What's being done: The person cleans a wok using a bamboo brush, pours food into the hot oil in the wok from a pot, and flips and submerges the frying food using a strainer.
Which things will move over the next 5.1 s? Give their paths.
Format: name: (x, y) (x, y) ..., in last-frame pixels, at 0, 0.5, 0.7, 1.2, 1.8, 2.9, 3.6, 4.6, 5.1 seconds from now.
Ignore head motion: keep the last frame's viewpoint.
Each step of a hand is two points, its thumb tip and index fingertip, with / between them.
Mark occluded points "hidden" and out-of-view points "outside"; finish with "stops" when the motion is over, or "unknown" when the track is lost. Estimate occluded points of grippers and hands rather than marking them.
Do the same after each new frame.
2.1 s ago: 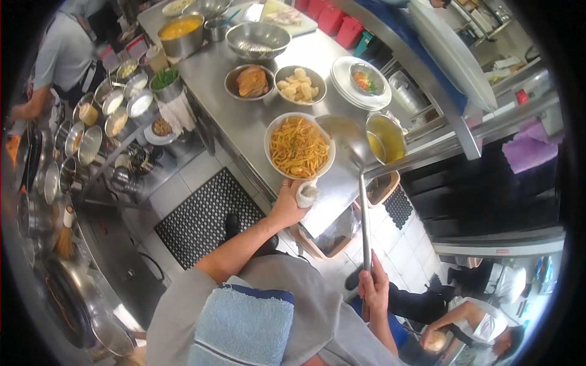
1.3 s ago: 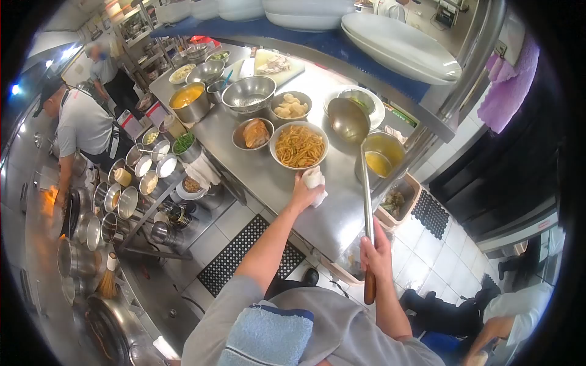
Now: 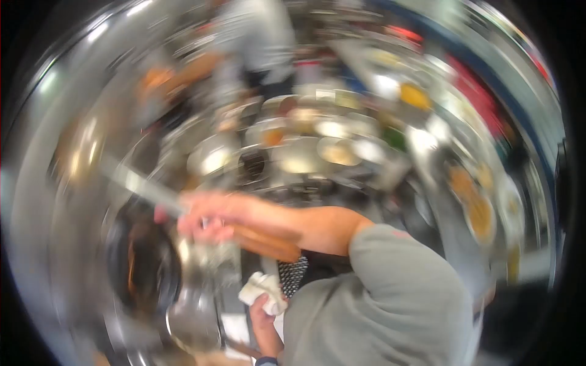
long steel ladle with wooden handle: (133, 181) (99, 216) (109, 219) (117, 188) (102, 194) (117, 189) hidden (135, 287) (128, 291)
bunched white cloth: (263, 293) (205, 309) (224, 317) (215, 319) (162, 277) (209, 306) (173, 301) (151, 312) (140, 317)
bamboo wok brush: (201, 215) (201, 215) (201, 215) (201, 215) (201, 215) (201, 215) (201, 215) (189, 202) (111, 261)
left hand: (264, 296)/(268, 280) (209, 301)/(197, 305) (226, 305)/(219, 310) (218, 308)/(209, 317) (170, 271)/(151, 275) (209, 295)/(200, 301) (161, 304)/(168, 280) (121, 272)/(129, 256) (139, 323)/(134, 311)
right hand: (189, 227)/(170, 222) (118, 215)/(118, 214) (115, 211)/(117, 208) (134, 206)/(133, 196) (104, 180)/(108, 180) (123, 198)/(123, 197) (139, 226)/(142, 228) (213, 216)/(212, 199) (127, 240)/(110, 240)

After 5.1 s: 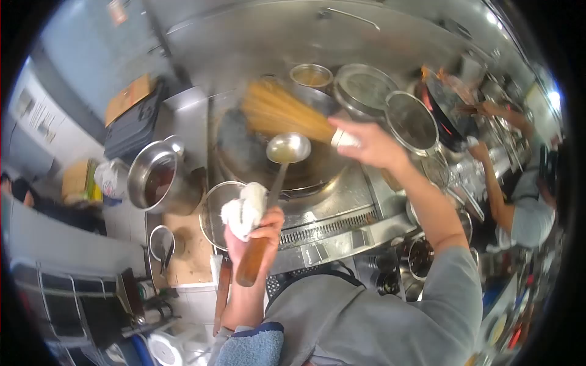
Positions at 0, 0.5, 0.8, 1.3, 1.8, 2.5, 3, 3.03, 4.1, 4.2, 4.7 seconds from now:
long steel ladle with wooden handle: (278, 183) (265, 191) (254, 189) (289, 190) (280, 179) (234, 180) (233, 165) (233, 161) (214, 161) (224, 164) (239, 159)
bunched white cloth: (244, 210) (242, 212) (238, 212) (241, 202) (240, 195) (204, 236) (234, 228) (235, 227) (227, 230) (227, 225) (233, 231)
bamboo wok brush: (295, 116) (291, 118) (291, 139) (288, 123) (298, 110) (296, 112) (314, 103) (312, 120) (350, 48) (303, 99) (327, 114)
left hand: (234, 208)/(252, 199) (236, 202)/(244, 200) (236, 196)/(244, 196) (227, 210)/(245, 200) (228, 186)/(251, 196) (191, 236)/(201, 225) (225, 236)/(227, 218) (225, 236)/(227, 218) (225, 234)/(220, 218) (222, 231)/(219, 217) (230, 236)/(228, 220)
right hand: (344, 154)/(332, 121) (324, 139)/(308, 122) (329, 154)/(312, 143) (317, 157)/(316, 151) (326, 150)/(321, 140) (331, 133)/(324, 113) (371, 155)/(361, 112) (374, 155)/(362, 115) (396, 126)/(397, 82) (366, 146)/(359, 106) (376, 144)/(367, 111)

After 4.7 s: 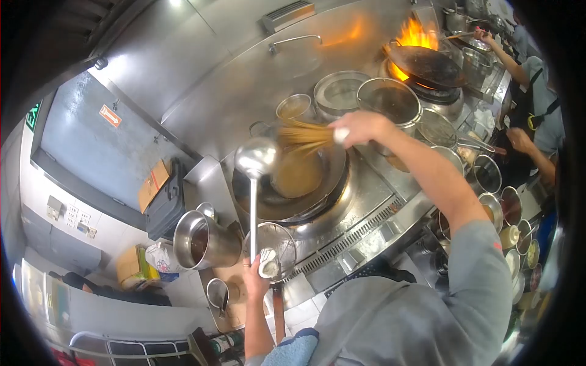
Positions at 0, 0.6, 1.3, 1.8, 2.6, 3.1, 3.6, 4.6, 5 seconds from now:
long steel ladle with wooden handle: (254, 203) (249, 213) (283, 205) (264, 201) (189, 252) (192, 256) stops
bunched white cloth: (268, 263) (265, 260) (271, 231) (274, 243) (208, 277) (229, 303) (375, 361) (393, 350) (385, 353)
bamboo wok brush: (309, 136) (279, 101) (301, 174) (285, 168) (261, 176) (278, 180) (279, 198) (269, 192) (277, 193)
left hand: (267, 268)/(261, 255) (274, 259)/(269, 250) (284, 231)/(277, 219) (282, 245)/(280, 239) (210, 290)/(200, 278) (249, 309)/(219, 302) (377, 354)/(371, 356) (390, 345)/(392, 344) (384, 348)/(386, 347)
right hand: (350, 142)/(329, 119) (328, 128)/(312, 97) (320, 172)/(320, 167) (324, 174)/(307, 159) (289, 183)/(280, 170) (297, 179)/(287, 171) (291, 197)/(284, 188) (283, 230)/(277, 221) (285, 229)/(279, 220)

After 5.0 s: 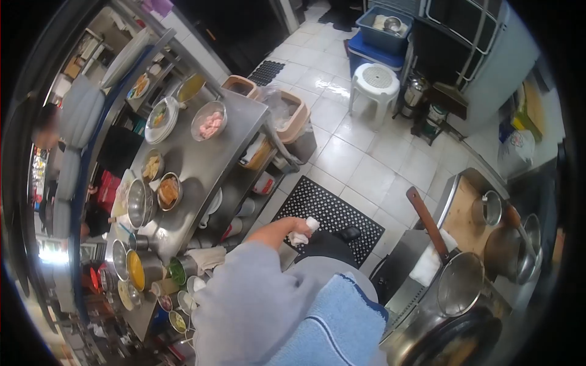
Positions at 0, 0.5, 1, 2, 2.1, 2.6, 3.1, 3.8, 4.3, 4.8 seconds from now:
bunched white cloth: (305, 231) (304, 237) (305, 229) (313, 211) (319, 209) (344, 199) (419, 270) (433, 354) (445, 346) (440, 343)
bamboo wok brush: (460, 354) (471, 355) (464, 354) outside outside (461, 359) outside outside outside (471, 347)
left hand: (309, 238)/(308, 236) (305, 245)/(307, 242) (312, 237)/(312, 234) (317, 220)/(318, 222) (318, 219)/(318, 220) (341, 205)/(342, 205) (415, 274)/(422, 273) (434, 361)/(431, 360) (442, 353)/(442, 351) (440, 350)/(436, 352)
right hand: (452, 327)/(457, 326) (452, 331)/(457, 330) (454, 334)/(459, 334) outside outside outside outside outside outside (445, 353)/(458, 356)

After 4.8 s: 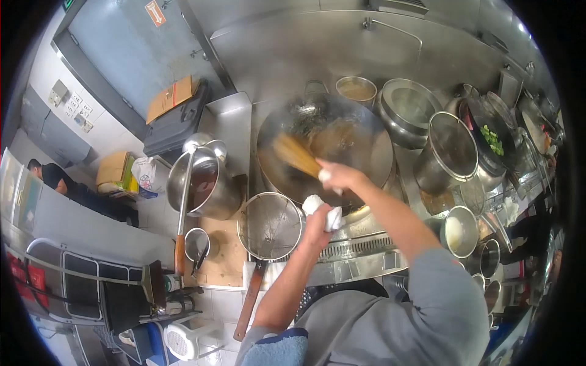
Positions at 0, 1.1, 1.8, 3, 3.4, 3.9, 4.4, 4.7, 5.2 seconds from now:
bunched white cloth: (322, 212) (322, 213) (327, 213) (290, 202) (291, 201) (290, 201) (292, 202) stops
bamboo wok brush: (301, 158) (306, 138) (359, 154) (344, 153) (342, 157) (352, 148) (313, 141) (338, 138) (315, 145)
left hand: (328, 205)/(332, 203) (330, 206)/(332, 206) (335, 206)/(336, 204) (294, 197)/(297, 195) (294, 198)/(297, 197) (293, 199)/(296, 199) (296, 198)/(300, 199) stops
right hand: (327, 188)/(319, 159) (331, 164)/(324, 138) (395, 166)/(371, 149) (377, 164)/(365, 144) (374, 169)/(362, 148) (382, 153)/(366, 136) (344, 156)/(335, 135) (368, 148)/(356, 129) (344, 166)/(334, 142)

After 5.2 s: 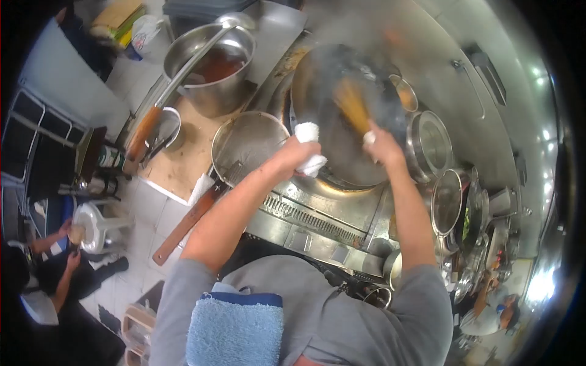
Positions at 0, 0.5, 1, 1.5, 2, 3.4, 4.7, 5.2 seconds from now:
long steel ladle with wooden handle: (181, 78) (181, 78) (181, 78) (181, 78) (181, 78) (181, 78) (391, 93) (435, 177)
bunched white cloth: (309, 148) (311, 150) (311, 146) (311, 155) (297, 159) (312, 186) (327, 227) (353, 211)
bamboo wok brush: (354, 110) (351, 118) (412, 160) (358, 151) (382, 224) (391, 236) hidden (388, 246)
large black wok: (347, 116) (373, 124) (370, 121) (367, 127) (354, 109) (359, 130) (326, 129) (374, 135)
left hand: (319, 149)/(318, 148) (320, 151)/(319, 153) (324, 146)/(318, 146) (318, 157)/(320, 158) (305, 160)/(306, 152) (322, 186)/(319, 176) (319, 237)/(336, 209) (340, 223)/(356, 194)
right hand: (367, 147)/(371, 121) (355, 161)/(355, 128) (423, 189)/(414, 164) (356, 191)/(362, 157) (348, 253)/(368, 235) (371, 262)/(388, 244) (356, 189)/(356, 139) (427, 200)/(432, 195)

